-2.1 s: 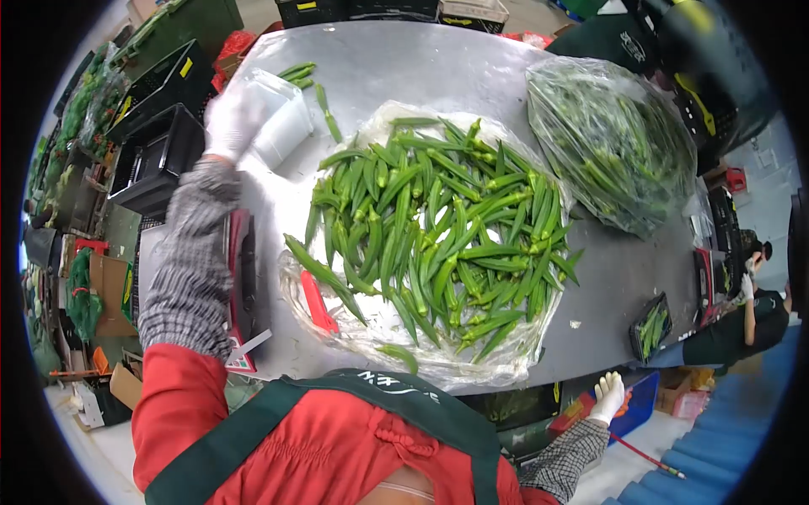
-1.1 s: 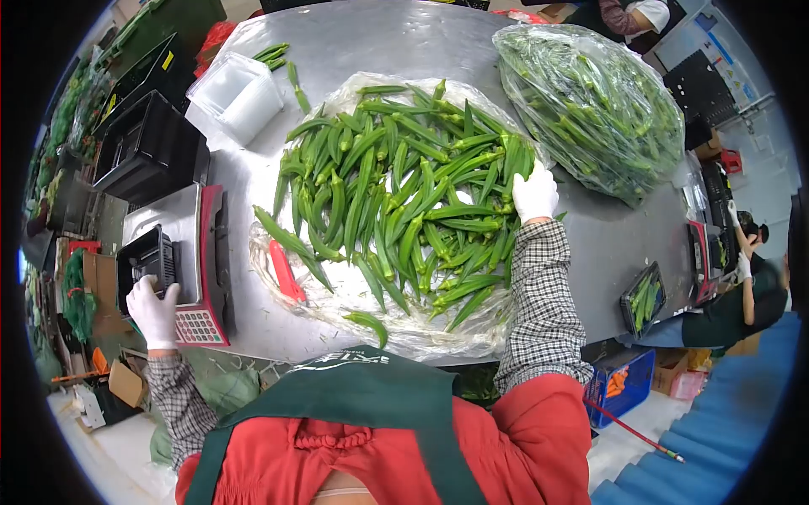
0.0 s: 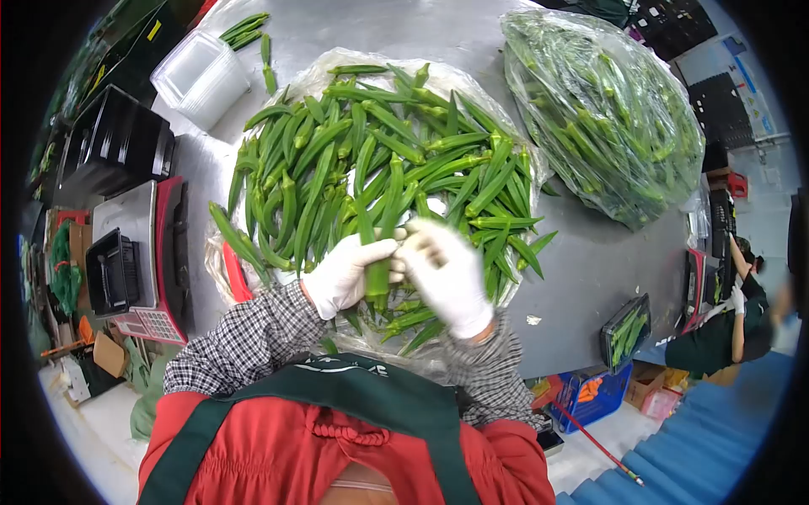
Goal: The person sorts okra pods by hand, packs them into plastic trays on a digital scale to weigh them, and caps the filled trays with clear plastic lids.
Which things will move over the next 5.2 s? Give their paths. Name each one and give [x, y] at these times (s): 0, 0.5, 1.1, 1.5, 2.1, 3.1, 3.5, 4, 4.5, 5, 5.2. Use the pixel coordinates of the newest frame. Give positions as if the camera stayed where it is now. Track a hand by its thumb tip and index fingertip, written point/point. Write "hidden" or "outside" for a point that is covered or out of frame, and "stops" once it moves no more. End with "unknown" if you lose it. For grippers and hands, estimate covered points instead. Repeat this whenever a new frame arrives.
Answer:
bunch of okra pods: [375, 259] [360, 273] [320, 306] [276, 314] [188, 301] [121, 272] stops
bunch of okra pods: hidden hidden hidden hidden hidden hidden hidden hidden [229, 285] [215, 296] [231, 289]
left hand: [391, 241]/[404, 235] [349, 246]/[372, 234] [300, 301]/[317, 284] [241, 317]/[262, 298] [160, 345]/[145, 297] [72, 320]/[74, 301] [127, 293]/[133, 277] [173, 306]/[184, 294] [207, 299]/[231, 282] [190, 303]/[208, 290] [204, 299]/[222, 286]
right hand: [406, 254]/[414, 225] [374, 267]/[380, 235] [328, 302]/[331, 293] [390, 236]/[366, 218] [163, 339]/[161, 318] [247, 96]/[259, 85] [260, 72]/[264, 68] [264, 223]/[259, 213] [221, 337]/[216, 325] [320, 240]/[337, 207] [276, 268]/[292, 226]

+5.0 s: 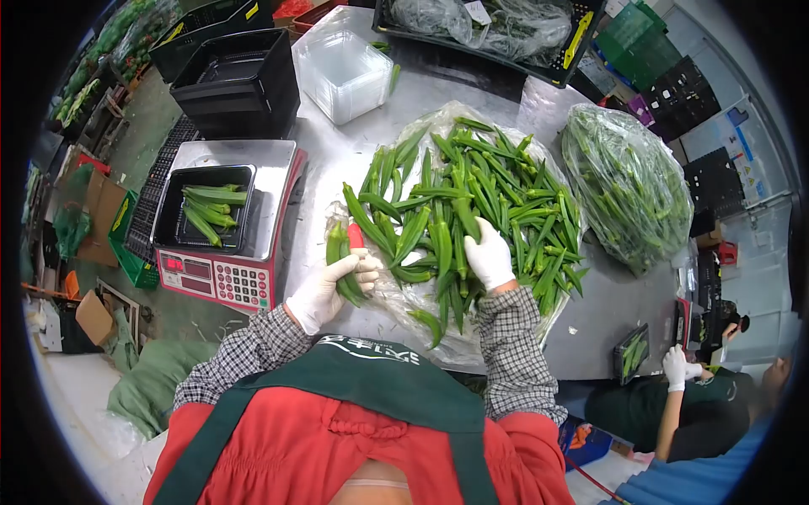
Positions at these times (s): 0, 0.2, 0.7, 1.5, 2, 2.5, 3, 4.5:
bunch of okra pods: [343, 265] [363, 262] [363, 251] [216, 202] [211, 212] stops
long okra pod: [365, 221] [365, 221] [365, 221] [365, 221] [365, 221] [377, 217] [282, 236] [208, 188]
curved okra pod: hidden hidden hidden hidden hidden hidden [380, 202] [235, 191]
left hand: [355, 255]/[366, 250] [373, 255]/[382, 251] [365, 243]/[376, 234] [195, 217]/[203, 178] [131, 208]/[129, 181] [272, 277]/[287, 259] [281, 266]/[287, 242] [199, 212]/[204, 179]
right hand: [468, 235]/[479, 216] [461, 240]/[473, 216] [371, 282]/[381, 244] [397, 258]/[397, 247] [381, 246]/[392, 224] [412, 248]/[410, 244] [382, 214]/[388, 200] [374, 223]/[382, 217]

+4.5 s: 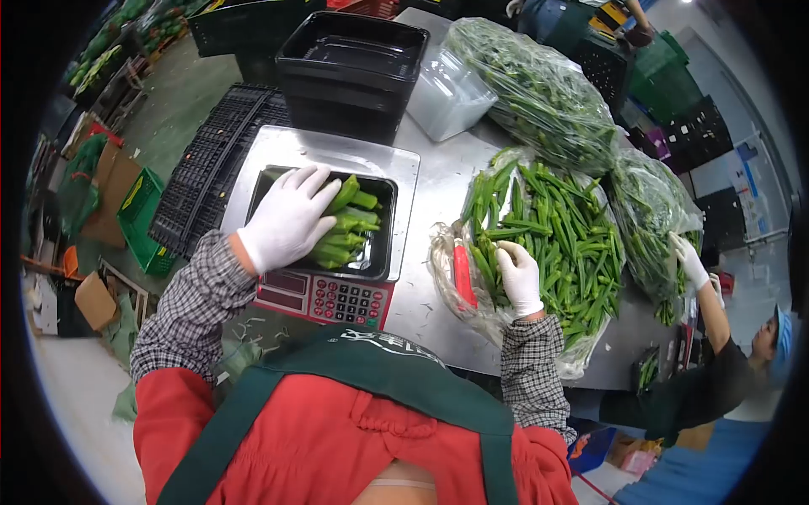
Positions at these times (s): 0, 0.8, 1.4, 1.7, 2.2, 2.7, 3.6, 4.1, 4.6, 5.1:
long okra pod: [341, 194] [297, 188] [307, 185] [317, 185] [327, 149] [567, 399] hidden hidden hidden hidden
curved okra pod: [359, 199] [333, 205] stops
pair of okra pods: hidden hidden hidden hidden hidden hidden [544, 303] [580, 294] [505, 275] [516, 287]
left hand: [325, 221]/[336, 181] [250, 163]/[256, 141] [268, 182]/[275, 157] [278, 182]/[282, 167] [246, 156]/[260, 139] [468, 335]/[488, 313] [461, 328]/[467, 317] [514, 308]/[516, 298] [492, 282]/[493, 271] [497, 306]/[515, 261]
right hand: [498, 252]/[499, 245] [519, 236]/[523, 228] [523, 222]/[523, 219] [508, 242]/[517, 233] [492, 261]/[501, 243] [582, 399]/[576, 395] [551, 306]/[556, 301] [589, 307]/[584, 300] [555, 239]/[564, 236] [504, 293]/[506, 262]

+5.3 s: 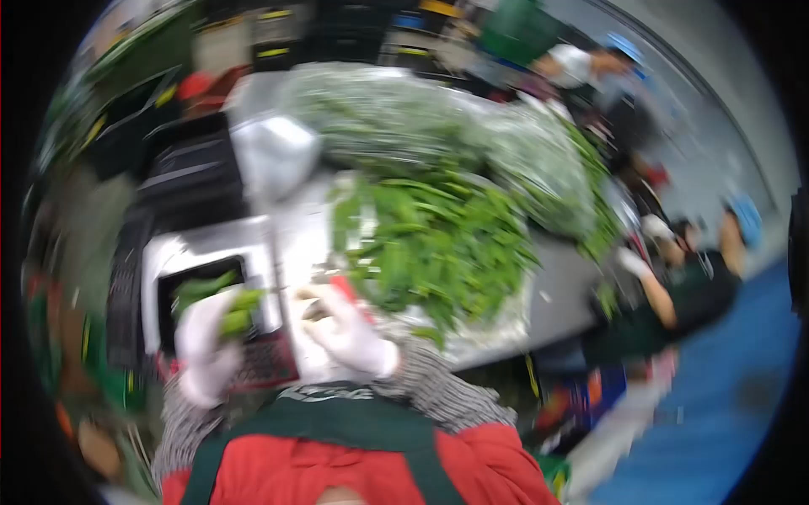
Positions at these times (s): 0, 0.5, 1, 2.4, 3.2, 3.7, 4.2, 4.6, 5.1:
pair of okra pods: [238, 313] [225, 307] [151, 312] [151, 312] [151, 312] hidden hidden hidden hidden
straight okra pod: hidden hidden hidden [201, 293] [181, 293] hidden hidden hidden hidden
left hand: [233, 327]/[237, 291] [223, 331]/[208, 279] [117, 289]/[103, 266] [196, 305]/[215, 284] [133, 277]/[131, 255] [204, 317]/[182, 268] [217, 329]/[202, 280] [202, 314]/[188, 281] [197, 316]/[187, 290]
right hand: [309, 319]/[299, 288] [315, 346]/[313, 331] [377, 316]/[382, 300] [251, 371]/[230, 348] [260, 296]/[252, 279] [214, 312]/[207, 259] [264, 178]/[264, 161] [264, 164]/[275, 167] [270, 134]/[272, 133]

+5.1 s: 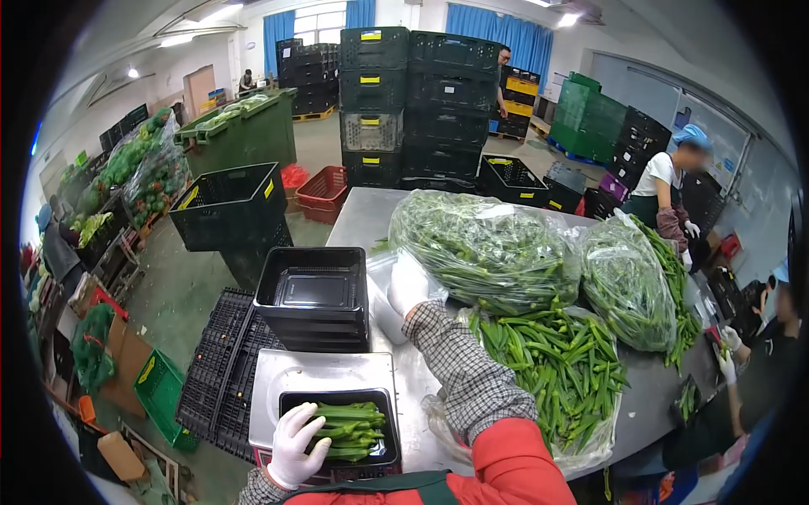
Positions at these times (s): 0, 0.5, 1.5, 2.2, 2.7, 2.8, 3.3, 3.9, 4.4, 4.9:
black plastic tray: [339, 429] [339, 429] [337, 431] [335, 424] [339, 426] [339, 426] [351, 421] [365, 424] [416, 437] [360, 427]
clear plastic lid: [394, 273] [321, 415] [333, 433] [335, 423] [338, 423] [339, 424] [351, 420] [366, 422] [414, 435] [357, 424]
left hand: [327, 442]/[322, 422] [278, 434]/[276, 400] [279, 450]/[278, 433] [287, 441]/[283, 420] [286, 388]/[298, 374] [286, 390]/[291, 375] [362, 468]/[339, 401] [366, 470]/[340, 396] [430, 287]/[446, 246] [306, 402]/[280, 358]
right hand: [396, 275]/[397, 273] [376, 383]/[371, 381] [356, 395]/[361, 388] [351, 450]/[347, 386] [351, 450]/[347, 385] [350, 450]/[345, 386] [495, 286]/[515, 250] [676, 257]/[681, 242] [670, 280]/[639, 260] [591, 299]/[605, 289]

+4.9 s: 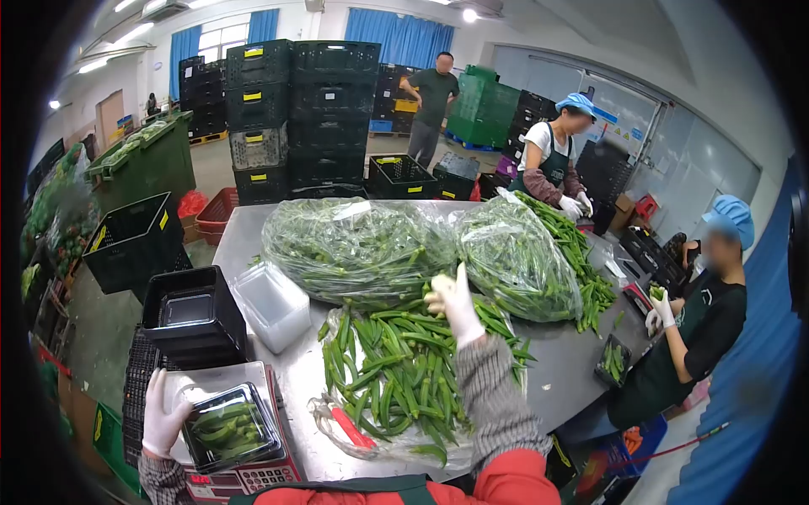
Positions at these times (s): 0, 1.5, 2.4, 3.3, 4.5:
left hand: [185, 409]/[161, 373] [201, 466]/[204, 454] [190, 462]/[167, 441] [224, 449]/[181, 411] [235, 456]/[187, 411]
right hand: [436, 281]/[462, 268] [272, 429]/[275, 420] [281, 410]/[283, 397] [227, 362]/[234, 367] [289, 433]/[280, 425]

